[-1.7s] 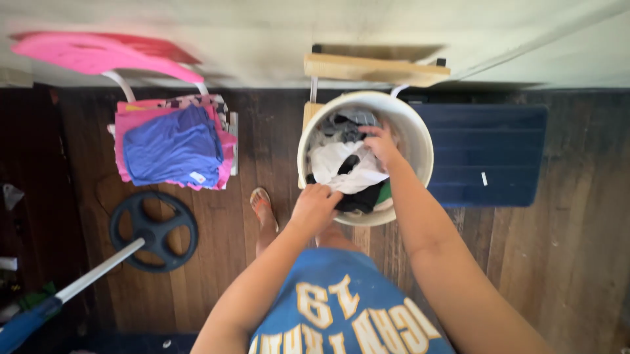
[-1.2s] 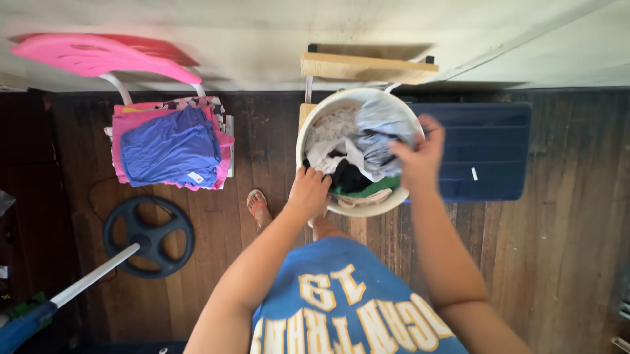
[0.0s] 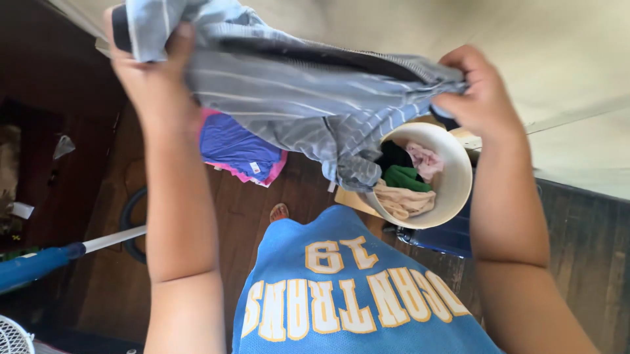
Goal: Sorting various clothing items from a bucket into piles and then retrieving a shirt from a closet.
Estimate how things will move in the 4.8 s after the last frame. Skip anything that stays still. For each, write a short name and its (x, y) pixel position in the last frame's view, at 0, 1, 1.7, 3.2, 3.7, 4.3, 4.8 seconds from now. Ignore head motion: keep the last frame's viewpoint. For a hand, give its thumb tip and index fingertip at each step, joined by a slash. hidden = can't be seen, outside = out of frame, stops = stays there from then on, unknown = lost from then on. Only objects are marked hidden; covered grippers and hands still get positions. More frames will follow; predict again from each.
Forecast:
gray striped shirt: (300, 96) (239, 95) (279, 117) (287, 124) (307, 137) (315, 154) (235, 132)
left hand: (190, 28)/(151, 7) (19, 103)/(30, 62) (102, 131)/(120, 109) (172, 101)/(175, 109) (292, 168)/(293, 146) (277, 165)/(273, 150) (237, 169)/(220, 160)
right hand: (436, 97)/(443, 72) (428, 86)/(416, 69) (412, 82)/(381, 90) (366, 75)/(369, 71) (318, 129)/(310, 141) (305, 119)/(305, 112) (297, 175)/(301, 153)

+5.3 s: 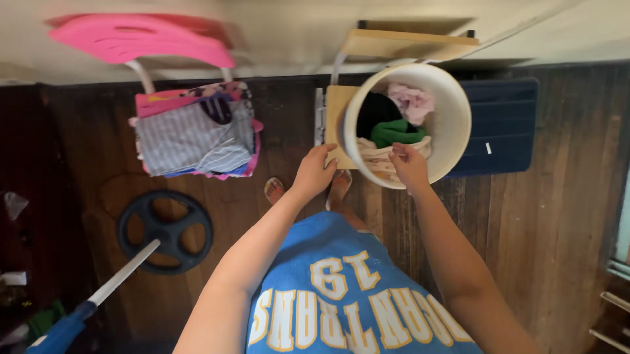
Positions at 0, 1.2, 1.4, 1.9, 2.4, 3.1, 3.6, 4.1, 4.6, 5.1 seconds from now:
black shorts: (376, 112) (452, 135) (487, 121) (466, 89) (361, 145) (289, 188) (292, 140) (230, 151) (264, 159) (237, 168)
left hand: (335, 159)/(333, 144) (412, 149)/(415, 133) (425, 135)/(432, 112) (418, 52)/(441, 37) (382, 82)/(390, 72) (290, 134)/(290, 117) (276, 165)/(275, 154) (20, 218)/(10, 219) (272, 184)/(246, 139) (176, 190)/(167, 136)
right hand: (390, 153)/(393, 143) (479, 142)/(498, 133) (534, 118)/(562, 107) (576, 73)/(584, 64) (359, 121)/(362, 104) (296, 196)/(264, 181) (311, 158)/(283, 115) (331, 135)/(309, 92) (266, 156)/(242, 122) (309, 105)/(296, 83)

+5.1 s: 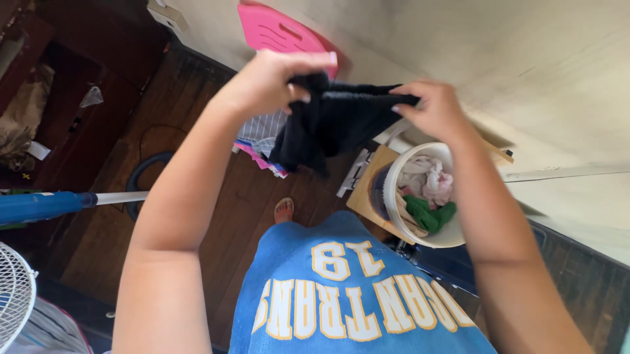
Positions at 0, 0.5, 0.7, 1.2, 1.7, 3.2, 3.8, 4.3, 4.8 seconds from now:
black shorts: (330, 118) (359, 97) (365, 112) (342, 135) (357, 133) (358, 132) (345, 140) (376, 147) (362, 125)
left hand: (305, 92)/(331, 54) (283, 65)/(291, 53) (309, 93)/(313, 83) (315, 105)/(323, 75) (297, 126)/(325, 117) (320, 118)/(327, 105) (310, 137)/(303, 130) (359, 148)/(379, 117) (332, 123)/(346, 115)
right hand: (395, 109)/(395, 91) (441, 88)/(442, 80) (435, 95)/(423, 90) (415, 111)/(415, 95) (432, 105)/(415, 104) (422, 106)/(417, 109) (371, 131)/(378, 133) (383, 141)/(369, 139) (397, 128)/(374, 124)

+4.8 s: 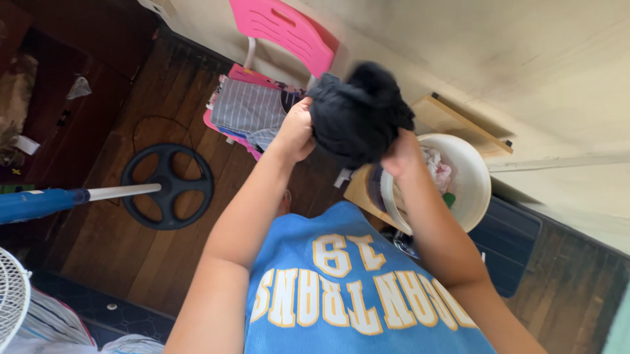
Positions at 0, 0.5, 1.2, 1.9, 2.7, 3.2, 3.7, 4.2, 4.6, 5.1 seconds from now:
black shorts: (358, 116) (341, 129) (332, 99) (368, 110) (417, 128) (394, 124) (381, 122) (345, 121) (367, 143) (341, 124)
left hand: (327, 115)/(342, 107) (298, 141)/(294, 142) (305, 65)/(301, 66) (339, 130)/(351, 119) (389, 163)/(371, 113) (355, 148)/(363, 147) (290, 91)/(295, 70) (279, 86)/(273, 46) (360, 119)/(377, 108) (295, 97)/(301, 93)
right hand: (394, 119)/(371, 115) (396, 163)/(376, 159) (410, 107)/(407, 100) (435, 82)/(371, 69) (526, 96)/(435, 86) (517, 94)/(428, 90) (509, 98)/(433, 77) (469, 88)/(398, 86) (426, 91)/(356, 101) (389, 134)/(399, 125)

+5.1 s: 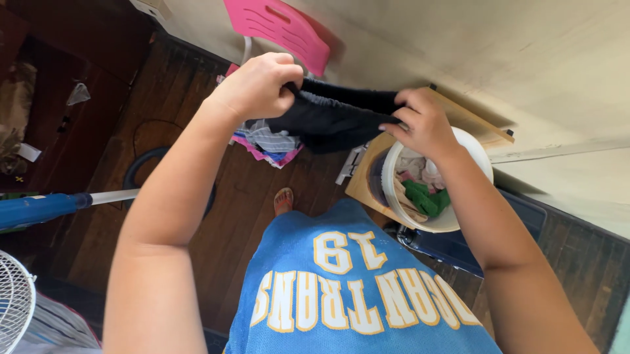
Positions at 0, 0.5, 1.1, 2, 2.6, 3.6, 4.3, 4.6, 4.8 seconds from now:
black shorts: (337, 116) (342, 110) (353, 128) (290, 105) (296, 122) hidden hidden hidden hidden
left hand: (290, 91)/(296, 87) (303, 100)/(303, 71) (332, 141)/(344, 131) (266, 107)/(258, 88) (383, 243)/(396, 226) outside outside outside outside
right hand: (386, 126)/(396, 117) (383, 95)/(392, 86) (371, 111)/(373, 93) (370, 173)/(368, 164) (404, 235)/(408, 224) outside outside outside outside

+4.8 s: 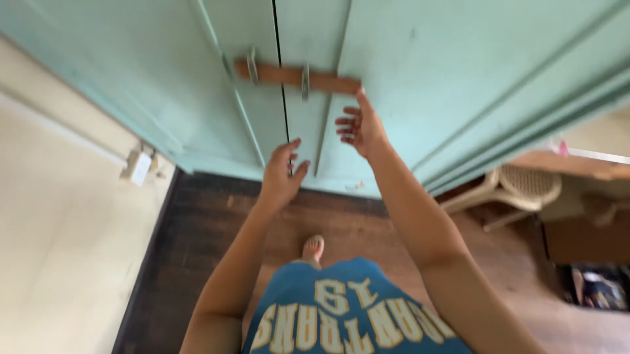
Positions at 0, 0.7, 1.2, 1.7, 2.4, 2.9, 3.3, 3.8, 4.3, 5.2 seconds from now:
wooden latch bar: (298, 78) (301, 77) (311, 77) (333, 75) (480, 163) (600, 169) (584, 137) (594, 109) (590, 129) hidden
mint green right closet door: (423, 88) (423, 88) (423, 88) (423, 88) (388, 79) (417, 59) (417, 59) (417, 59) (417, 59) (401, 75)
left hand: (307, 161)/(298, 138) (327, 125)/(320, 105) (328, 125)/(321, 101) (326, 125)/(324, 102) (343, 116)/(329, 95) (484, 165)/(508, 145) (544, 161)/(570, 138) (541, 158)/(561, 140) (463, 138)/(474, 120) (270, 89)/(249, 71)
right hand: (362, 92)/(343, 110) (355, 85)/(346, 100) (365, 86)/(358, 101) (392, 83)/(386, 100) (541, 193)/(517, 198) (596, 223)/(585, 223) (560, 170)/(562, 169) (573, 138)/(569, 146) (496, 177)/(507, 183) (279, 114)/(304, 91)

